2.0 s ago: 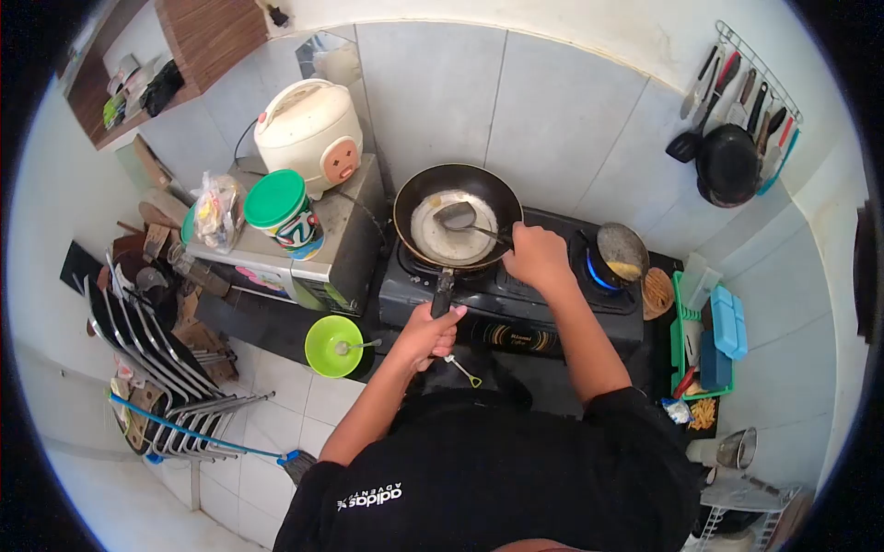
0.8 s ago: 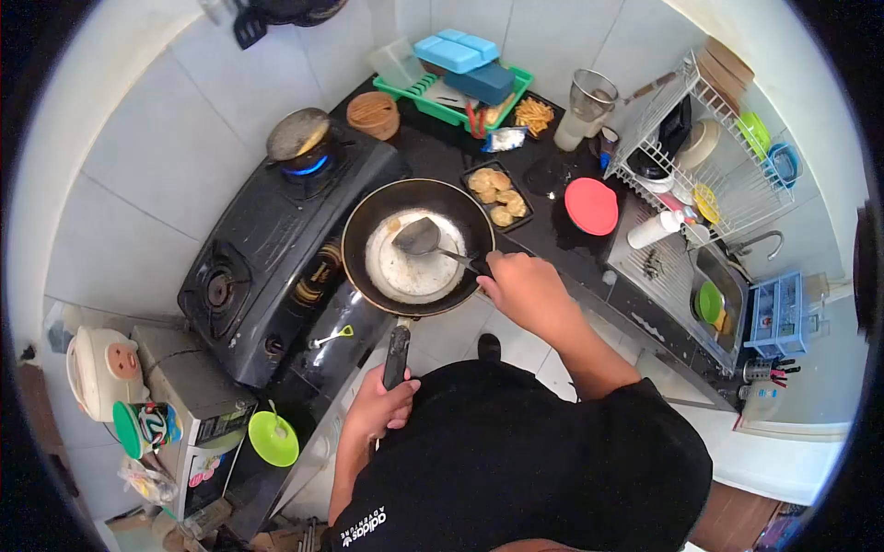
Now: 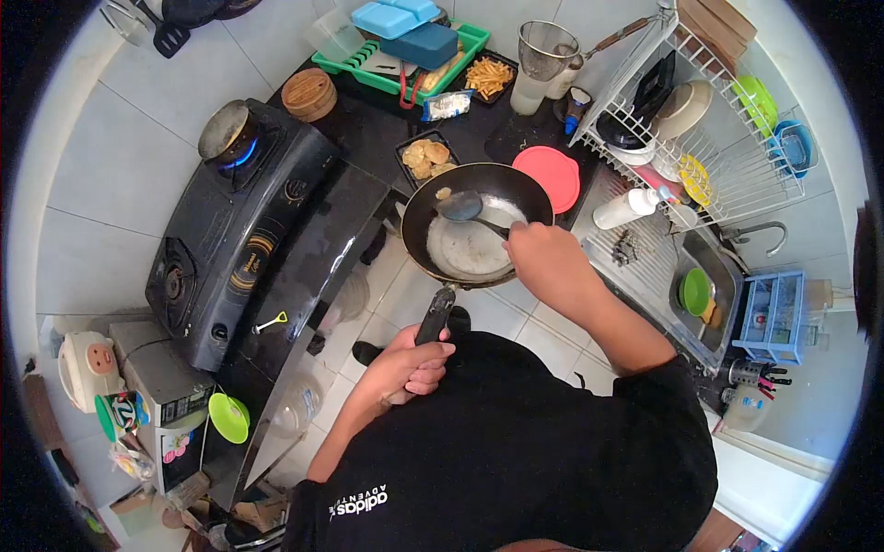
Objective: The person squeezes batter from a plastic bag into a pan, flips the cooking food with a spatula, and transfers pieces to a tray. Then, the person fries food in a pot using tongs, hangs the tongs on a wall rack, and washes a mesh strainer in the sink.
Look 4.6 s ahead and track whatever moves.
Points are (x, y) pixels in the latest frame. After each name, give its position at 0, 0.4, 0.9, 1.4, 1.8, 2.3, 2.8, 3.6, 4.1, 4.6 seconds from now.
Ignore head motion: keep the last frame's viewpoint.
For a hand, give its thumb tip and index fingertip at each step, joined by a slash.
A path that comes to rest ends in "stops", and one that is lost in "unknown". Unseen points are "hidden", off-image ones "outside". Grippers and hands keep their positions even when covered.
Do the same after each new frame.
black frying pan: (477, 225) (475, 220) (472, 223) (440, 220) (274, 233) (150, 298) (139, 286) (144, 279) stops
metal spatula with black handle: (483, 221) (480, 196) (472, 175) (563, 124) (474, 92) (340, 152) (275, 229) (203, 229) stops
left hand: (452, 348)/(442, 340) (463, 339)/(452, 331) (465, 335)/(455, 327) (431, 386)/(418, 373) (315, 418)/(299, 410) (184, 394)/(177, 391) (162, 371)/(157, 370) (159, 348)/(159, 346) (147, 360)/(162, 342) (204, 337)/(219, 328)
right hand: (532, 255)/(528, 252) (505, 223)/(517, 219) (503, 199)/(522, 196) (647, 187)/(641, 171) (556, 205)/(557, 171) (408, 254)/(407, 220) (296, 292)/(298, 268) (213, 270)/(204, 248) (258, 291)/(247, 270) (418, 320)/(412, 310)

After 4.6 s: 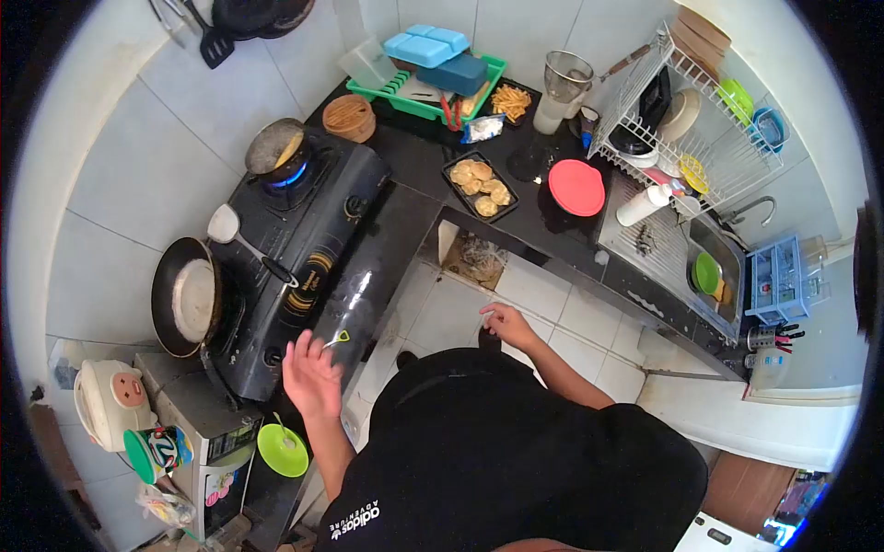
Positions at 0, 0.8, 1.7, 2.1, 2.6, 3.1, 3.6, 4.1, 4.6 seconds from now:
left hand: (288, 348)/(307, 336) (751, 325)/(748, 376) (779, 328)/(791, 373) (759, 341)/(736, 337) (461, 345)/(444, 263) (468, 284)/(457, 240) (482, 157)/(500, 140) (499, 117)/(512, 115) (513, 128)/(512, 136)
right hand: (489, 320)/(480, 313) (542, 286)/(533, 283) (569, 273)/(560, 268) (570, 275)/(563, 272) (594, 243)/(577, 236) (587, 219)/(560, 214) (632, 200)/(611, 192) (618, 147)/(616, 141) (612, 70)/(619, 72)

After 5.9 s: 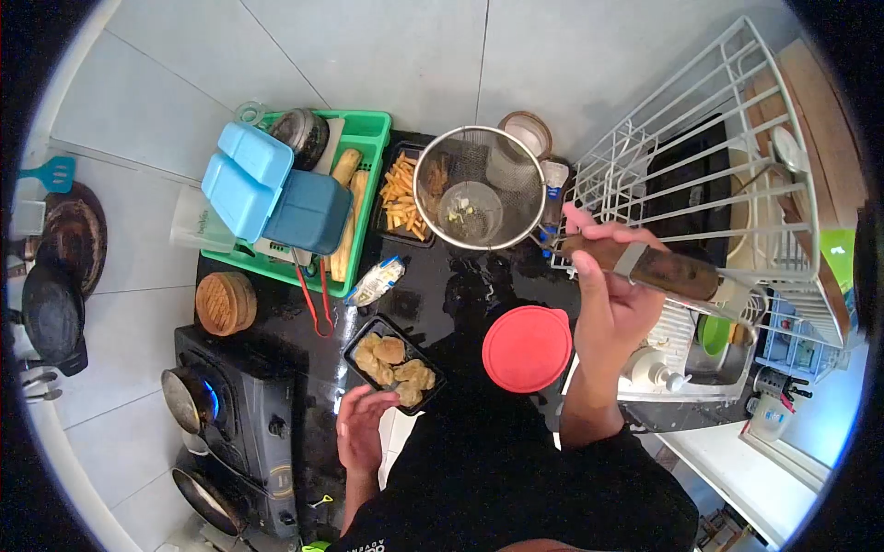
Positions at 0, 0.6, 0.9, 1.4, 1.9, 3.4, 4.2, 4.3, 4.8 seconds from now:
mesh strainer with wooden handle: (479, 189) (580, 184) (520, 208) (545, 258) (604, 335) (537, 496) (612, 490) (618, 491) (626, 479)
translucent plastic cup: (470, 215) (470, 215) (470, 215) (470, 215) (463, 204) (289, 511) (454, 478) (462, 479) (446, 444)
left hand: (343, 423)/(368, 385) (337, 453)/(359, 410) (334, 458)/(350, 416) (388, 436)/(373, 393) (498, 244)/(444, 190) outside outside outside unknown
right hand: (573, 257)/(617, 226) (701, 391)/(737, 357) (645, 343)/(686, 328) (635, 398)/(681, 394) (656, 448)/(688, 438) (605, 551)/(633, 549) (642, 539)/(665, 537) (645, 538)/(669, 538) (653, 529)/(675, 528)

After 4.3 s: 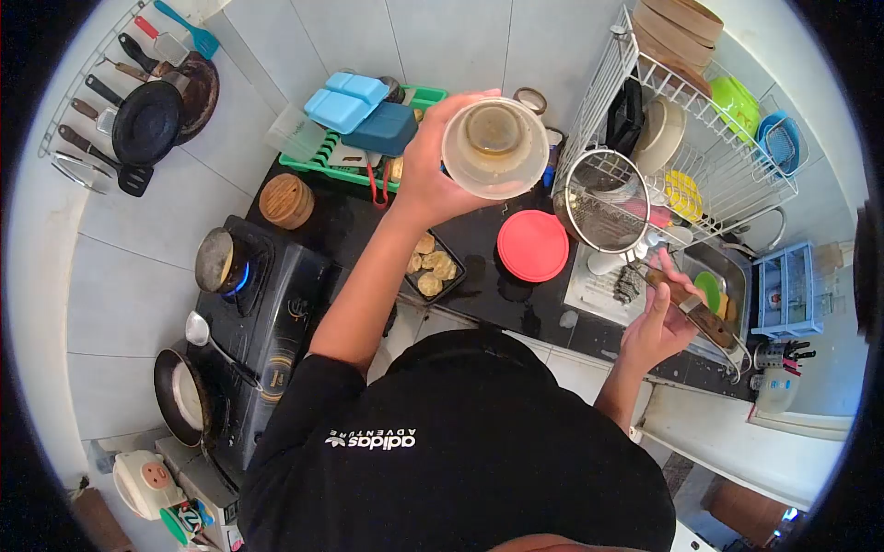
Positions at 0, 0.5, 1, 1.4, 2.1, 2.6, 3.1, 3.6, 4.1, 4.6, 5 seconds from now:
mesh strainer with wooden handle: (605, 201) (609, 199) (606, 188) (607, 184) (616, 181) (631, 190) (649, 232) (660, 244) (693, 306) (736, 356) (747, 327)
translucent plastic cup: (495, 146) (485, 147) (477, 147) (484, 181) (502, 157) stops
right hand: (662, 284)/(685, 281) (666, 282)/(687, 278) (658, 271)/(687, 269) (647, 268)/(684, 267) (661, 248)/(688, 244) (686, 258)/(705, 253) (699, 304)/(718, 298) (709, 320)/(725, 313) (727, 390)/(745, 383) (746, 407)/(753, 407) (760, 377)/(757, 375)

